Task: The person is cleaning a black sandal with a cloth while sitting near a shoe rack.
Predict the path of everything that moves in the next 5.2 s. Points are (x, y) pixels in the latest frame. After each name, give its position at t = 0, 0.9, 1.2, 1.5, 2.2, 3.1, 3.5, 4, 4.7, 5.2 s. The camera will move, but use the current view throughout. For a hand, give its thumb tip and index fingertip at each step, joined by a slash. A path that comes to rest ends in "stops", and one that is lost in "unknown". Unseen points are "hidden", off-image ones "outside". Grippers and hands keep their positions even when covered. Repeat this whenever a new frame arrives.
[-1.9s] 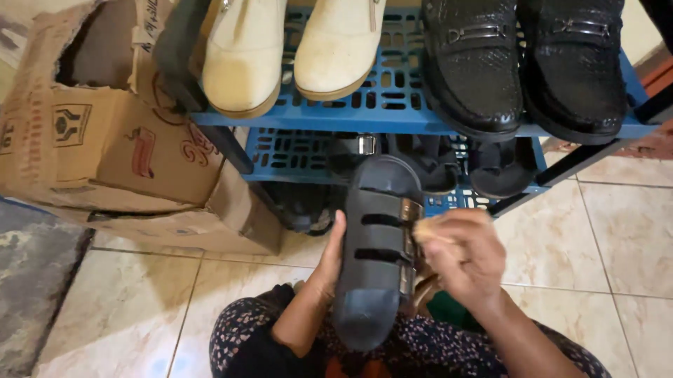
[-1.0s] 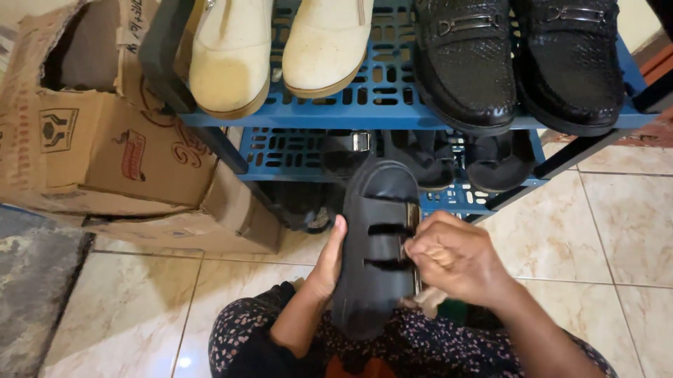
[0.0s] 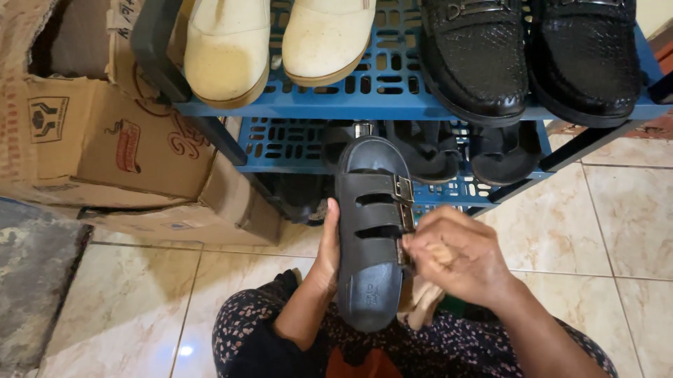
black three-buckle sandal: (373, 231) (350, 209) (358, 211) (364, 217) (357, 229) (370, 233) (356, 223) (372, 243) (379, 239) (359, 220)
tan cloth: (425, 283) (414, 220) (383, 231) (402, 261) (434, 241) (418, 264) (422, 283) (428, 258) (416, 264) (434, 281)
left hand: (326, 198)/(384, 202) (333, 211)/(352, 192) (342, 217)/(340, 193) (348, 218)/(352, 195) (306, 206)/(363, 194) (330, 201)/(383, 208) (310, 198)/(368, 193) (326, 205)/(381, 206) (337, 211)/(385, 210) (318, 223)/(369, 206)
right hand: (413, 255)/(411, 252) (401, 237)/(407, 237) (372, 247)/(366, 239) (391, 222)/(393, 217) (455, 185)/(452, 183) (401, 242)/(406, 230) (417, 245)/(416, 239) (416, 260)/(414, 252) (417, 272)/(415, 260) (410, 250)/(410, 236)

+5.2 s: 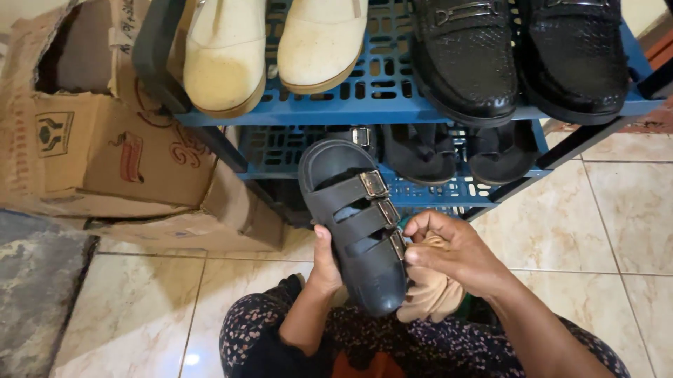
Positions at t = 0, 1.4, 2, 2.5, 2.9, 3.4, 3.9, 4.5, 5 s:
black three-buckle sandal: (355, 224) (395, 221) (390, 228) (394, 234) (392, 239) (394, 239) (386, 228) (374, 224) (380, 229)
tan cloth: (431, 283) hidden hidden (435, 211) (446, 217) (441, 225) (437, 232) (430, 228) (422, 223)
left hand: (314, 228)/(366, 210) (376, 226)/(370, 218) (382, 230)/(362, 218) (385, 241)/(350, 212) (407, 265)/(383, 218) (408, 252)/(397, 241) (396, 245)/(395, 233) (393, 255)/(401, 241) (387, 252)/(396, 238)
right hand: (406, 252)/(406, 239) (433, 216)/(428, 205) (418, 222)/(409, 215) (418, 226)/(405, 222) (411, 242)/(400, 235) (409, 238)/(400, 231) (439, 222)/(449, 212) (445, 206)/(443, 208) (407, 253)/(413, 227)

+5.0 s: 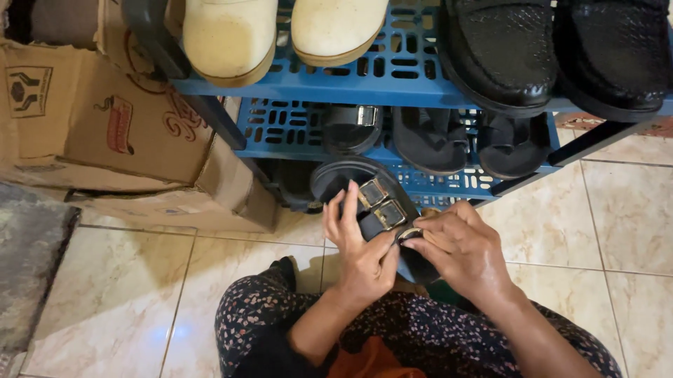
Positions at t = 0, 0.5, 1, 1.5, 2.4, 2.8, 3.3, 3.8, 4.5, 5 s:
black three-buckle sandal: (384, 217) (415, 248) (407, 249) (398, 243) (385, 241) (390, 232) (381, 236) (406, 243) (419, 241) (398, 239)
tan cloth: (429, 214) (475, 241) (447, 259) (436, 231) (422, 246) (447, 230) (442, 266) (443, 236) (510, 200) (481, 195)
left hand: (389, 242)/(401, 228) (401, 233)/(404, 227) (396, 231)/(404, 224) (394, 230)/(392, 232) (384, 224)/(378, 226) (375, 215)/(374, 218) (359, 217)/(366, 224) (404, 280)/(388, 278) (376, 240)/(365, 195) (366, 233)/(404, 227)
right hand: (411, 245)/(420, 218) (455, 228)/(451, 212) (426, 236)/(420, 225) (417, 234)/(430, 218) (409, 238)/(424, 225) (444, 215)/(452, 198) (424, 228)/(425, 220) (444, 233)/(463, 180) (487, 191)/(482, 167) (538, 178)/(527, 151)

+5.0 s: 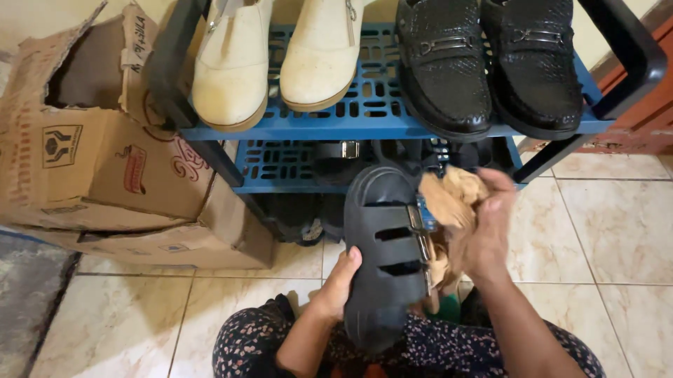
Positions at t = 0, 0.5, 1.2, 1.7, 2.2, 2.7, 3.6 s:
black three-buckle sandal: (384, 255) (407, 278) (386, 259) (420, 285) (351, 240) (330, 231) (324, 228)
tan cloth: (449, 210) (431, 218) (457, 250) (430, 212) (396, 256) (413, 286) (364, 279)
left hand: (355, 251)/(390, 245) (389, 273)/(404, 265) (392, 265)/(376, 222) (408, 311)/(404, 245) (312, 231)/(361, 225) (290, 240)/(348, 219) (317, 249)/(322, 222)
right hand: (490, 190)/(481, 170) (430, 232)/(431, 219) (392, 268)/(382, 266) (451, 210)/(446, 210) (396, 245)/(395, 244) (413, 307)/(419, 293) (372, 282)/(362, 271)

